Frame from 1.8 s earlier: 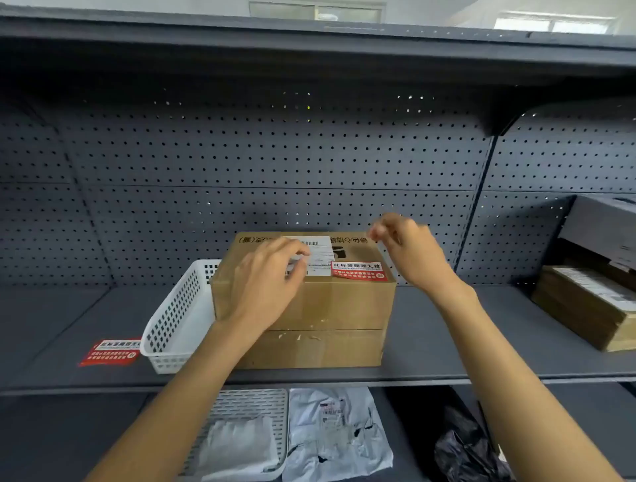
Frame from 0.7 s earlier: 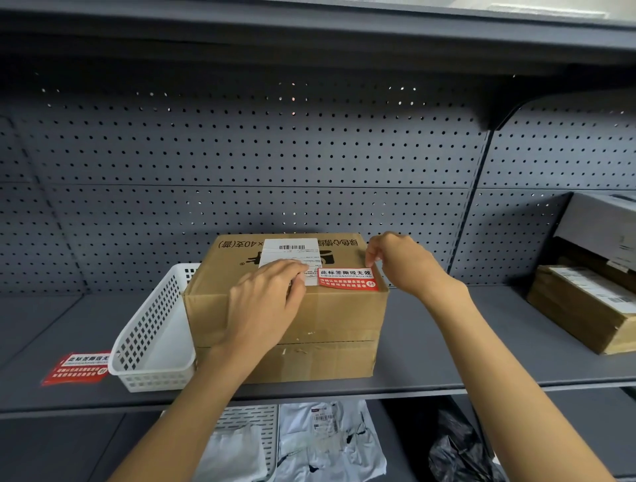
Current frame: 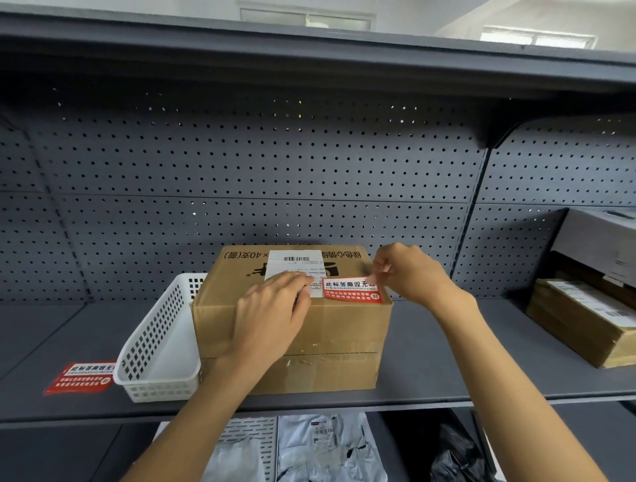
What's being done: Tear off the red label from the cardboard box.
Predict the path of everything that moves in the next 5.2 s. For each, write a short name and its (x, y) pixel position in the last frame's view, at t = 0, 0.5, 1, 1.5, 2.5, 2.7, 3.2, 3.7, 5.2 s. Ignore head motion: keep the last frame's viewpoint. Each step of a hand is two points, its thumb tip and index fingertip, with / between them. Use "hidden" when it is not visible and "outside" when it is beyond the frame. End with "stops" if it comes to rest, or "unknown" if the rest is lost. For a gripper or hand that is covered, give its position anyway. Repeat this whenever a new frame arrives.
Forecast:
brown cardboard box: (295, 317) (295, 317) (297, 321) (305, 321) (302, 318) (308, 318) (306, 315) (306, 315) (293, 307)
red and white seal label: (352, 289) (345, 305) (335, 356) (348, 305) (311, 299) (304, 297) (305, 296) (305, 294) (292, 259)
left hand: (303, 289)/(309, 283) (285, 286)/(291, 277) (254, 317)/(209, 270) (246, 268)/(234, 238) (242, 264)/(246, 237) (239, 262)/(245, 237) (290, 277)/(253, 234) (289, 279)/(252, 233) (294, 293)/(301, 292)
right hand: (371, 277)/(375, 276) (369, 293)/(383, 291) (355, 343)/(366, 339) (368, 289)/(382, 288) (337, 273)/(336, 273) (334, 272)/(329, 275) (332, 269)/(327, 272) (335, 266)/(332, 264) (329, 262)/(337, 241)

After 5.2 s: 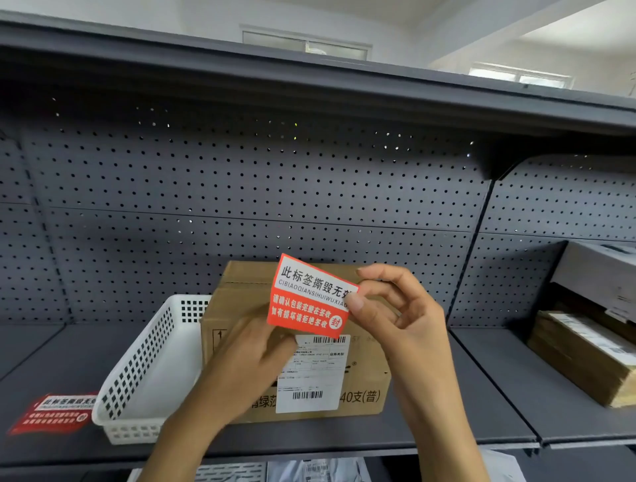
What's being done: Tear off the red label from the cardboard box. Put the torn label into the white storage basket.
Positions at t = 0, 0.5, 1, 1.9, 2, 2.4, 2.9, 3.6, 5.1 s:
red and white seal label: (311, 297) (294, 302) (288, 302) (136, 303) (138, 321) (172, 392) (168, 376) (148, 332) (154, 413)
left hand: (305, 329)/(314, 329) (318, 337)/(326, 333) (301, 336)/(321, 328) (96, 302)/(88, 294) (96, 315)/(90, 312) (142, 362)/(137, 365) (138, 346)/(134, 354) (119, 317)/(110, 284) (84, 354)/(97, 351)
right hand: (351, 301)/(357, 276) (340, 308)/(345, 288) (330, 322)/(332, 291) (162, 286)/(146, 270) (149, 294)/(137, 288) (175, 353)/(174, 348) (171, 365)/(173, 347) (134, 341)/(131, 305) (112, 350)/(100, 345)

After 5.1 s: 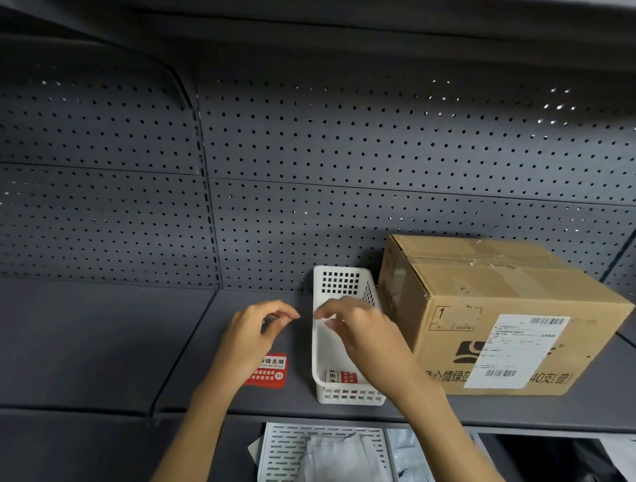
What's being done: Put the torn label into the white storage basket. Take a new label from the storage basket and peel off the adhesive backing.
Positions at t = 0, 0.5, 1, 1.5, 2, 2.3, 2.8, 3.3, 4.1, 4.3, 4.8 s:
red and white seal label: (266, 371) (256, 365) (257, 364) (260, 324) (372, 324) (444, 324) (487, 322) (489, 325) (493, 307) (494, 302) (488, 297)
left hand: (285, 319)/(298, 317) (246, 377)/(246, 355) (246, 352)/(241, 344) (245, 309)/(255, 293) (339, 289)/(344, 303) (409, 288)/(400, 315) (446, 293)/(441, 312) (446, 294)/(446, 315) (475, 294)/(472, 316) (476, 290)/(474, 314) (472, 286)/(464, 311)
right hand: (329, 319)/(314, 313) (275, 371)/(272, 338) (276, 343)/(271, 326) (278, 316)/(267, 309) (374, 298)/(369, 282) (437, 300)/(431, 296) (476, 297)/(475, 301) (475, 299)/(476, 295) (495, 296)/(497, 323) (486, 293)/(497, 320) (479, 294)/(492, 320)

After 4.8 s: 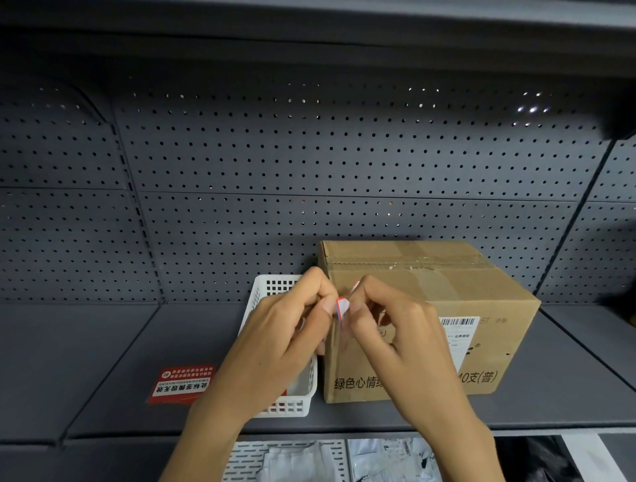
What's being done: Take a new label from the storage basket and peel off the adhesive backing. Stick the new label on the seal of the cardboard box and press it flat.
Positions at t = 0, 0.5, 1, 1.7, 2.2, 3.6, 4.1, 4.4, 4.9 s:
red and white seal label: (344, 306) (335, 334) (337, 340) (333, 296) (353, 295) (335, 328) (408, 304) (456, 268) (434, 234)
white label backing paper: hidden hidden hidden (311, 285) (313, 271) (278, 364) (278, 364) hidden hidden
left hand: (335, 296)/(329, 321) (321, 288)/(333, 309) (323, 292)/(320, 322) (294, 268)/(293, 283) (280, 256)/(279, 267) (266, 285)/(264, 318) (398, 274)/(384, 258) (437, 242)/(428, 246) (407, 215)/(402, 227)
right hand: (351, 303)/(358, 329) (323, 312)/(313, 277) (332, 304)/(331, 301) (345, 297)/(348, 308) (381, 295)/(384, 306) (346, 286)/(347, 297) (408, 263)/(400, 267) (457, 223)/(450, 214) (460, 224)/(462, 214)

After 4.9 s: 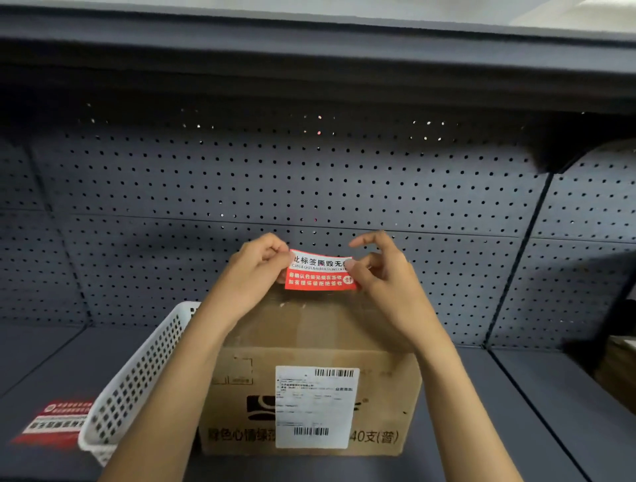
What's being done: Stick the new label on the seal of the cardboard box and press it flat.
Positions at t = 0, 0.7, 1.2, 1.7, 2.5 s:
red and white seal label: (321, 271) (315, 296) stops
left hand: (291, 249)/(289, 262) (302, 268)/(285, 279) (306, 273)/(285, 281) (295, 265)/(284, 263) (285, 275)/(280, 266)
right hand: (350, 261)/(351, 250) (330, 279)/(338, 274) (332, 284)/(339, 274) (335, 281)/(342, 272) (339, 282)/(349, 278)

